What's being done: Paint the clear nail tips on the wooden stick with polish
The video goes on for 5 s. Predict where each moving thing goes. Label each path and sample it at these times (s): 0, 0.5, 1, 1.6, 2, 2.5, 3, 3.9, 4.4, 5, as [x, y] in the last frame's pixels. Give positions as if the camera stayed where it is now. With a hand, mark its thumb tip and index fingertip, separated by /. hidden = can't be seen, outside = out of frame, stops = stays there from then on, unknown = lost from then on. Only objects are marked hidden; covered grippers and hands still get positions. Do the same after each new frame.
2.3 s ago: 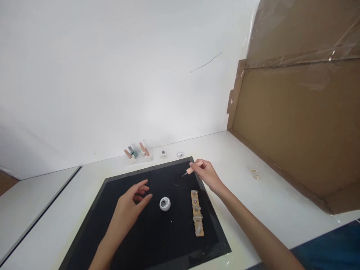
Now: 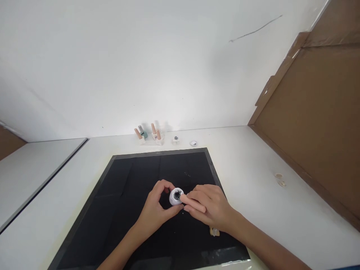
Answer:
wooden stick with clear nail tips: [214, 231] [214, 231] [214, 231] [214, 231] [214, 231] [214, 231] [214, 231] [214, 231] [214, 231] [216, 219]
polish brush with peach handle: [192, 202] [192, 200] [195, 194] [197, 192] [198, 191] [200, 190] [205, 184] [255, 192] [246, 213] [238, 213]
small white polish jar: [176, 197] [180, 198] [182, 199] [185, 200] [187, 200] [188, 201] [187, 196] [180, 204] stops
left hand: [178, 202]/[174, 195] [181, 203]/[176, 194] [184, 206]/[178, 194] [186, 209]/[180, 195] [186, 210]/[181, 195] [187, 211]/[181, 195] [183, 203]/[183, 190] [174, 217]/[177, 200] [206, 225]/[203, 209] [205, 227]/[205, 208]
right hand: [186, 205]/[187, 201] [187, 200]/[189, 201] [188, 195]/[192, 201] [190, 192]/[195, 200] [191, 191]/[197, 201] [193, 187]/[196, 196] [201, 177]/[205, 189] [263, 190]/[248, 190] [245, 212]/[234, 199] [238, 212]/[227, 199]

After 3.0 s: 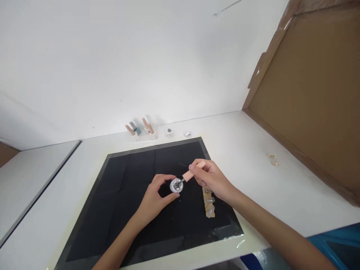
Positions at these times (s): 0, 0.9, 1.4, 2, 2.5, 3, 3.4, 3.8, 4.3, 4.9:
wooden stick with clear nail tips: [209, 200] [209, 200] [209, 200] [207, 204] [205, 210] [198, 192] [184, 211] [176, 223] [175, 226] [167, 230]
polish brush with peach handle: [192, 172] [243, 174] [235, 195] [229, 195] [227, 197] [238, 192] [237, 215] [234, 218] [230, 214] [228, 218]
small white polish jar: [177, 185] [168, 188] stops
left hand: [176, 192]/[176, 180] [166, 206]/[169, 190] [197, 209]/[196, 196] [197, 212]/[197, 195] [208, 203]/[208, 199] [198, 185]/[198, 176] [187, 207]/[183, 186] [183, 220]/[182, 192] [194, 226]/[187, 200] [188, 228]/[182, 205]
right hand: [188, 165]/[193, 176] [251, 172]/[237, 173] [233, 194]/[225, 183] [228, 195]/[219, 184] [225, 197]/[218, 185] [228, 200]/[224, 183] [219, 223]/[219, 207] [214, 227]/[216, 213] stops

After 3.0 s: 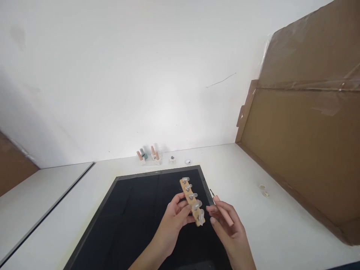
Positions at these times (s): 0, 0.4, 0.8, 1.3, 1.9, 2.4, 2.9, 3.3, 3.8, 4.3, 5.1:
wooden stick with clear nail tips: [192, 202] [184, 211] [179, 219] [178, 223] [174, 224] [175, 228] [170, 223] [155, 191] stops
polish brush with peach handle: [222, 209] [218, 222] [215, 223] [213, 222] [213, 225] [213, 224] [215, 218] [209, 177] [182, 181] [181, 183] [180, 186]
left hand: [193, 200]/[194, 195] [185, 213]/[183, 202] [182, 225]/[181, 207] [189, 230]/[185, 214] [185, 230]/[181, 216] [189, 235]/[181, 219] [183, 229]/[175, 211] [170, 195]/[162, 183] [165, 192]/[162, 184] [166, 193]/[161, 185] [167, 198]/[162, 187]
right hand: [214, 214]/[214, 203] [205, 226]/[207, 217] [202, 228]/[204, 221] [201, 228]/[203, 222] [203, 230]/[203, 222] [200, 231]/[204, 225] [204, 225]/[207, 212] [205, 183]/[197, 184] [180, 180]/[178, 180] [177, 184]/[179, 188] [175, 187]/[178, 193]

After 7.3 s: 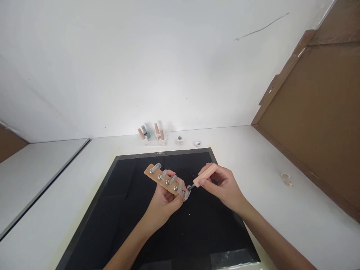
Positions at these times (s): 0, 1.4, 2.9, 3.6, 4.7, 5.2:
polish brush with peach handle: [204, 175] [200, 179] [208, 175] [208, 175] [206, 186] [211, 187]
right hand: [197, 179]/[200, 186] [195, 184]/[199, 191] [200, 179]/[201, 184] [204, 180]/[202, 179] [200, 188]/[197, 189] [204, 189]/[200, 192]

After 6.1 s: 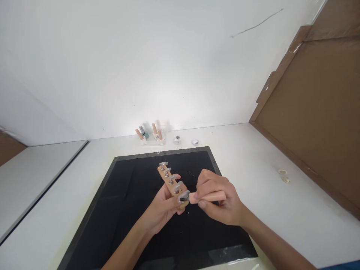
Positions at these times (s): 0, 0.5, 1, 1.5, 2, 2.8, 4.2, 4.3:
wooden stick with clear nail tips: [173, 186] [173, 187] [173, 187] [174, 188] [174, 188] [173, 188] [175, 192] [175, 193]
polish brush with peach handle: [206, 197] [205, 191] [208, 184] [209, 184] [207, 190] [208, 187] [212, 186] [213, 188]
left hand: [184, 197]/[181, 178] [185, 197]/[180, 178] [185, 198]/[181, 179] [186, 200]/[182, 180] [186, 200]/[182, 180] [186, 200]/[182, 180] [186, 204]/[184, 183] [186, 206]/[183, 183]
right hand: [197, 199]/[195, 203] [198, 192]/[199, 203] [200, 185]/[203, 200] [202, 184]/[206, 198] [199, 190]/[200, 202] [200, 187]/[205, 203] [204, 186]/[211, 203] [204, 188]/[207, 204]

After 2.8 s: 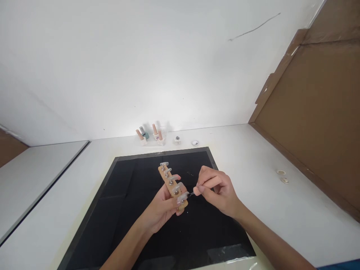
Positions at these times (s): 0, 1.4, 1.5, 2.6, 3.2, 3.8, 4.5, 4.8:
wooden stick with clear nail tips: [173, 186] [174, 190] [174, 191] [177, 195] [178, 196] [178, 196] [177, 195] [176, 193]
polish brush with peach handle: [206, 185] [209, 184] [210, 186] [205, 188] [203, 192] [203, 192] [203, 194] [206, 193]
left hand: [184, 198]/[181, 179] [185, 202]/[183, 181] [184, 204]/[182, 181] [189, 215]/[187, 187] [190, 222]/[188, 190] [191, 221]/[188, 191] [190, 219]/[187, 190] [188, 211]/[185, 186]
right hand: [199, 185]/[203, 200] [202, 184]/[208, 200] [202, 185]/[205, 201] [197, 189]/[209, 199] [195, 193]/[200, 200] [193, 195]/[200, 203] [193, 198]/[204, 209] [196, 195]/[207, 210]

